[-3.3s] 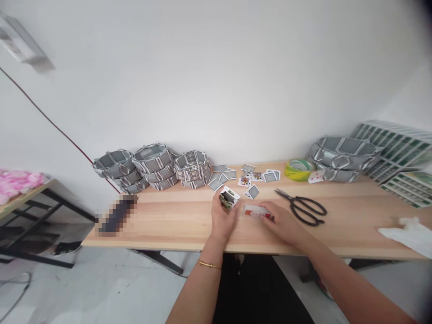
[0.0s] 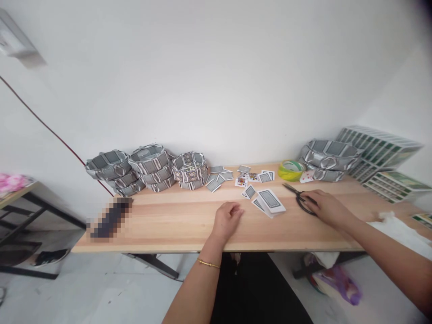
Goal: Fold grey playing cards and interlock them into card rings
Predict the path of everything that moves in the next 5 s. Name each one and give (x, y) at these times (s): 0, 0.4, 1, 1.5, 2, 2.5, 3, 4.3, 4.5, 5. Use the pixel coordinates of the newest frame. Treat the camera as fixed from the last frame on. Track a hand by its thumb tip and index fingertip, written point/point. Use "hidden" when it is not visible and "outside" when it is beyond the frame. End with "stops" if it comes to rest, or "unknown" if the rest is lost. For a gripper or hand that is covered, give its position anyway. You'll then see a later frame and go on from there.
deck of grey playing cards: (271, 202) (271, 202) (267, 196) (274, 194) (280, 193) stops
black scissors: (303, 199) (310, 202) (316, 205) stops
left hand: (241, 212)/(242, 209) (242, 212)/(242, 209) (241, 210)/(242, 209) (241, 211)/(242, 211) (240, 209)/(243, 212) (233, 203)/(236, 204) (232, 175)/(229, 168) unknown
right hand: (305, 201)/(301, 197) (311, 204)/(309, 200) (260, 202)/(262, 188) (269, 196)/(270, 186) (231, 190)/(226, 180) (232, 186)/(227, 180) (238, 176)/(233, 171) (245, 174)/(239, 169) (247, 173)/(242, 169) (238, 179)/(239, 174)

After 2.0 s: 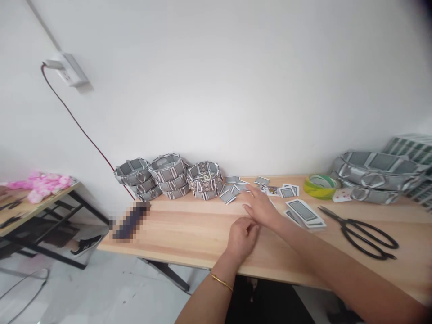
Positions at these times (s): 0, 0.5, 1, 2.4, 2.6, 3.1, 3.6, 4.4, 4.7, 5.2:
folded grey playing card: hidden hidden hidden hidden (247, 203) (247, 202) (243, 187) (242, 190) stops
folded grey playing card: hidden hidden hidden (257, 200) (257, 200) (256, 201) (256, 184) (250, 187) stops
left hand: (257, 226)/(260, 230) (249, 218)/(252, 219) (249, 186)/(246, 178) unknown
right hand: (246, 203)/(241, 191) (248, 199)/(243, 191) (255, 189)/(250, 182) (262, 187)/(256, 181) (266, 185)/(260, 181) (255, 191)/(256, 186) (261, 183)/(261, 175) (254, 191)/(249, 183) (253, 189)/(250, 183) (252, 186)/(250, 183)

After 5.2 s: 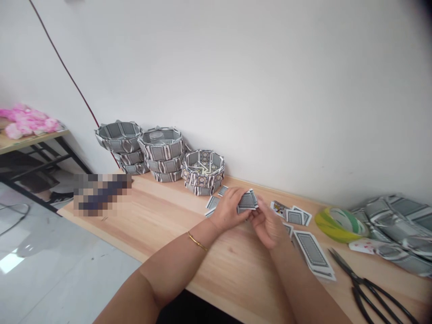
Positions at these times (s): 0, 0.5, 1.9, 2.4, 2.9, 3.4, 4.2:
folded grey playing card: (246, 202) (246, 198) (245, 212) (245, 210) (243, 208) (243, 206) (246, 209)
folded grey playing card: (250, 200) (257, 196) (262, 200) (259, 200) stops
left hand: (251, 211)/(251, 191) (247, 206)/(248, 189) (260, 225)/(260, 216) (259, 224)/(260, 215) (258, 222)/(256, 217) (256, 216)/(256, 213) (258, 222)/(260, 218)
right hand: (258, 200)/(256, 194) (252, 205)/(258, 195) (269, 205)/(274, 196) (265, 206)/(269, 199) (262, 207)/(267, 200) (261, 206)/(267, 200) (261, 207)/(266, 197)

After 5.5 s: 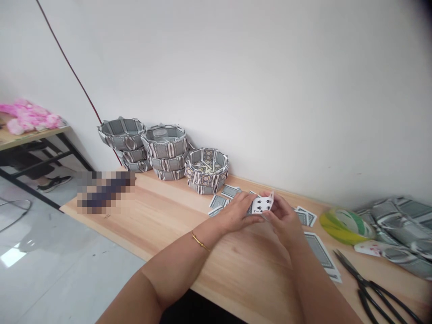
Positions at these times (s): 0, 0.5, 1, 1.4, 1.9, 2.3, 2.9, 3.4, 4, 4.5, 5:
left hand: (266, 221)/(263, 196) (257, 216)/(258, 199) (252, 215)/(256, 200) (252, 213)/(255, 199) (251, 213)/(254, 193) (249, 212)/(252, 201) (247, 210)/(250, 201) (247, 211)/(250, 201) (251, 214)/(255, 199) (253, 217)/(255, 197) (258, 209)/(256, 210)
right hand: (263, 210)/(265, 194) (256, 212)/(261, 195) (254, 213)/(258, 195) (253, 212)/(257, 195) (251, 214)/(254, 195) (255, 214)/(258, 196) (256, 216)/(258, 198) (256, 216)/(258, 198) (251, 218)/(253, 199) (251, 218)/(252, 200) (262, 207)/(262, 210)

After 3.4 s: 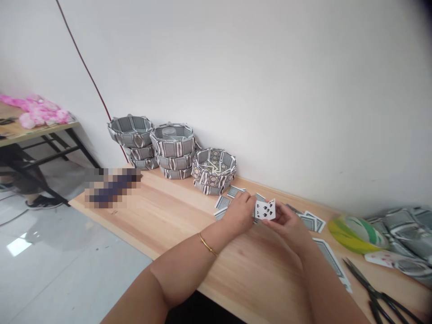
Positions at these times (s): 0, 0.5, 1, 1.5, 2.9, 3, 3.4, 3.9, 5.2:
folded grey playing card: (260, 210) (260, 211) (260, 211) (264, 204) (267, 208) (265, 207) (251, 192) (249, 192) (257, 199)
folded grey playing card: (266, 210) (265, 210) (264, 210) (267, 202) (271, 207) (269, 205) (252, 189) (251, 188) (259, 196)
folded grey playing card: hidden hidden hidden hidden hidden hidden (261, 217) (263, 205) (264, 204)
left hand: (254, 213)/(257, 203) (259, 217)/(263, 202) (260, 220)/(262, 200) (266, 212)/(264, 213) (270, 215)/(267, 218) (268, 209)/(266, 212) (252, 190)/(253, 190) (251, 190)/(252, 188) (261, 203)/(262, 201)
right hand: (264, 219)/(266, 201) (259, 221)/(261, 201) (259, 220)/(260, 203) (271, 210)/(269, 213) (271, 210)/(270, 209) (275, 208)/(270, 207) (253, 220)/(254, 205) (260, 213)/(265, 196) (270, 207)/(270, 198)

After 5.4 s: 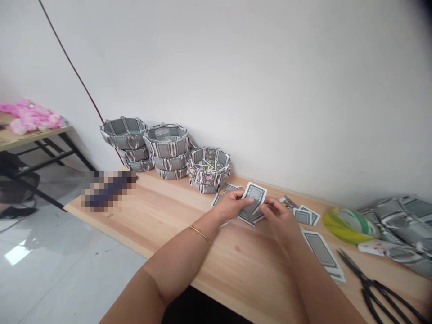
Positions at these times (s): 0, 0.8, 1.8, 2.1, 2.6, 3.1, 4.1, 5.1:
folded grey playing card: (252, 197) (255, 202) (256, 198) (255, 198) (256, 197) (247, 189) (256, 200) (261, 206)
folded grey playing card: (254, 194) (257, 197) (262, 197) (263, 197) (259, 196) (249, 186) (260, 198) (265, 205)
folded grey playing card: (257, 199) (257, 199) (260, 197) (262, 197) (258, 197) (248, 188) (258, 199) (263, 205)
folded grey playing card: (249, 217) (249, 217) (249, 217) (249, 217) (249, 217) (254, 212) (284, 204) (284, 204)
left hand: (255, 200)/(258, 198) (254, 197)/(250, 202) (259, 204)/(255, 205) (259, 203)/(256, 201) (262, 210)/(256, 190) (252, 198)/(247, 181) (263, 215)/(261, 186) (268, 221)/(269, 192)
right hand: (261, 205)/(259, 199) (265, 202)/(263, 209) (260, 206)/(260, 205) (262, 206)/(262, 205) (260, 206)/(257, 208) (250, 217)/(251, 201) (282, 197)/(282, 192) (282, 196)/(281, 195)

